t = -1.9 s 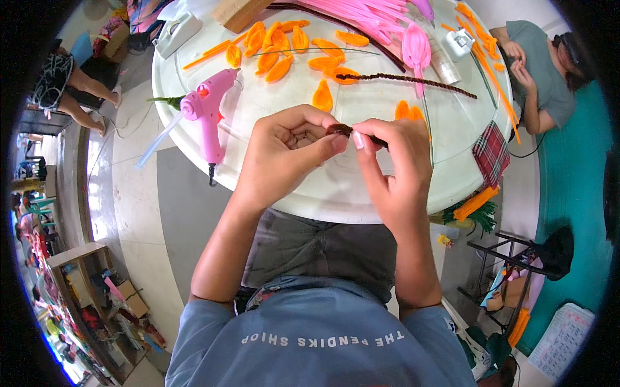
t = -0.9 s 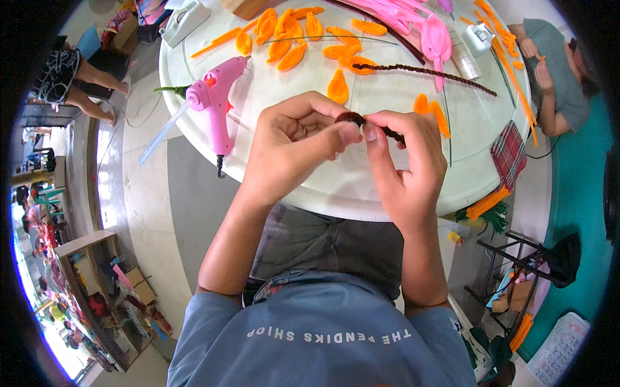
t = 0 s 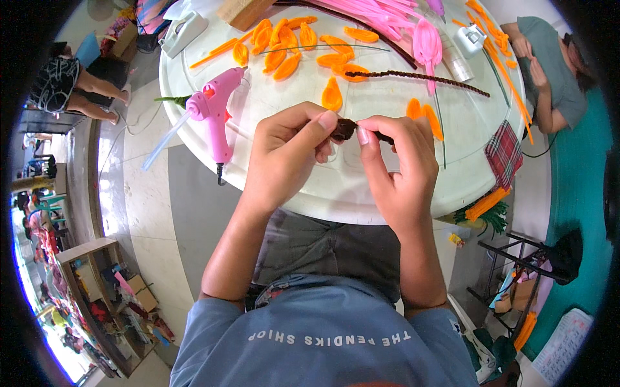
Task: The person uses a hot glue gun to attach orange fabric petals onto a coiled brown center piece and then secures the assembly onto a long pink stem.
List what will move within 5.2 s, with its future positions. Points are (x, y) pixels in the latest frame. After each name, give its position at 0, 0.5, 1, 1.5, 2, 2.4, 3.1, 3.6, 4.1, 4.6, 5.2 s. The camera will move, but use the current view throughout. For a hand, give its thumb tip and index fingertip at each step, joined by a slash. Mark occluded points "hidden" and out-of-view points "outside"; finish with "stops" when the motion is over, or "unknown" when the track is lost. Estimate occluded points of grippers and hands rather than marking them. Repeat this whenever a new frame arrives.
left hand: (326, 112)/(340, 127) (326, 111)/(339, 124) (333, 121)/(341, 123) (321, 117)/(338, 113) (303, 116)/(305, 119) (338, 134)/(333, 121) (350, 143)/(344, 126) (341, 130)/(339, 122) (335, 128)/(336, 119) (338, 122)/(339, 120) (346, 126)/(347, 123)

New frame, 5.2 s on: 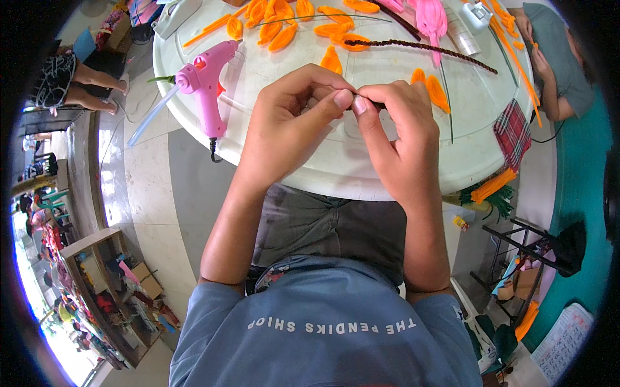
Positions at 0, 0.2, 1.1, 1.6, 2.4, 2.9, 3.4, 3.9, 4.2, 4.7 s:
left hand: (347, 95)/(348, 93) (343, 91)/(343, 91) (339, 95)/(335, 93) (336, 90)/(335, 92) (335, 93)/(334, 93) (346, 101)/(345, 97) (338, 98)/(339, 95) (343, 105)/(341, 103) stops

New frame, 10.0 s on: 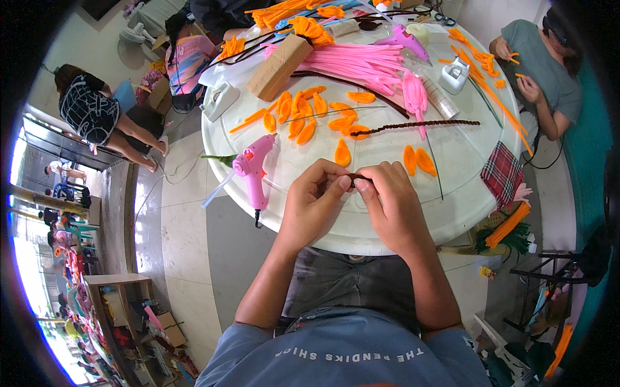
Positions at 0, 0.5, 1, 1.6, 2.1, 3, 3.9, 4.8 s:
coiled brown pipe cleaner: (355, 178) (354, 178) (353, 177) (350, 177) (353, 179) (346, 211) (225, 186) (296, 152)
pink hot glue gun: (251, 162) (251, 162) (251, 162) (251, 162) (251, 162) (251, 162) (263, 161) (390, 171)
left hand: (347, 178)/(347, 176) (344, 178)/(345, 175) (343, 177)/(344, 176) (316, 163)/(339, 171) (345, 176)/(347, 172) (335, 215)/(333, 209) (222, 195)/(225, 189) (288, 157)/(293, 153)
right hand: (360, 184)/(364, 178) (361, 182)/(365, 178) (368, 179)/(367, 169) (368, 178)/(370, 168) (368, 177)/(369, 168) (397, 176)/(364, 181) (258, 177)/(279, 176) (384, 201)/(365, 177)

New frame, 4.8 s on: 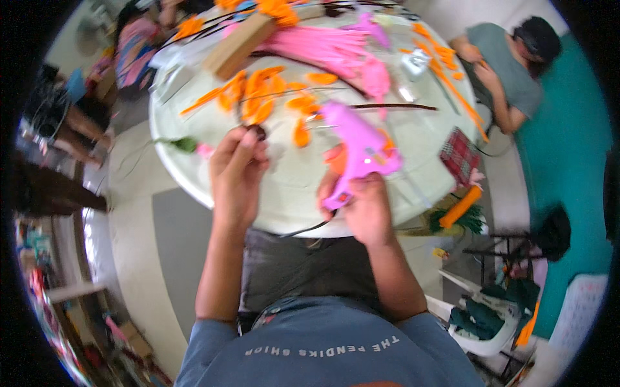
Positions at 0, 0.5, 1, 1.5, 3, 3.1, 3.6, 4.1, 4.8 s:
coiled brown pipe cleaner: (254, 131) (279, 147) (287, 152) (294, 161) (267, 135) stops
pink hot glue gun: (360, 145) (360, 135) (347, 117) (352, 122) (350, 139) (339, 148) (336, 154) stops
left hand: (245, 136)/(250, 132) (270, 149)/(274, 145) (280, 161)/(281, 153) (283, 169)/(286, 166) (254, 137)/(260, 140) stops
right hand: (350, 179)/(326, 156) (329, 174)/(329, 145) (291, 166)/(312, 118) (297, 154)/(312, 126) (336, 169)/(329, 158) (335, 175)/(328, 166) (339, 185)/(331, 179) (339, 189)/(331, 176) (339, 191)/(328, 173)

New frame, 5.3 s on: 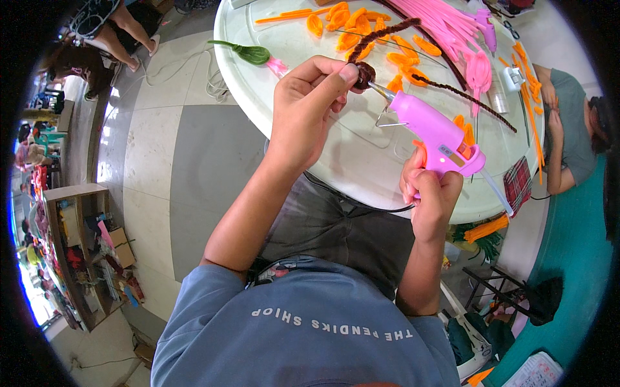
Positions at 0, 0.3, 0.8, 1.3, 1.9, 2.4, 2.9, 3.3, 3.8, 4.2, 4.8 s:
coiled brown pipe cleaner: (362, 74) (367, 80) (366, 77) (289, 52) (216, 62) (267, 97) (337, 151) (391, 200) (383, 181) (383, 173) (384, 170)
pink hot glue gun: (434, 134) (438, 132) (435, 132) (389, 112) (303, 63) (290, 61) (299, 61) (297, 63) (295, 66) (289, 69) (289, 69)
left hand: (347, 72)/(349, 75) (350, 75)/(351, 77) (350, 72)/(349, 76) (268, 59)/(278, 56) (202, 68)/(215, 67) (95, 187)/(99, 148) unknown
right hand: (413, 169)/(407, 146) (415, 168)/(411, 144) (413, 166)/(409, 150) (377, 141)/(375, 130) (293, 87)/(314, 76) (282, 85)/(309, 76) (282, 80)/(312, 75) (279, 88)/(316, 77) (271, 96)/(315, 80) (267, 100)/(313, 79) (269, 106)/(316, 82)

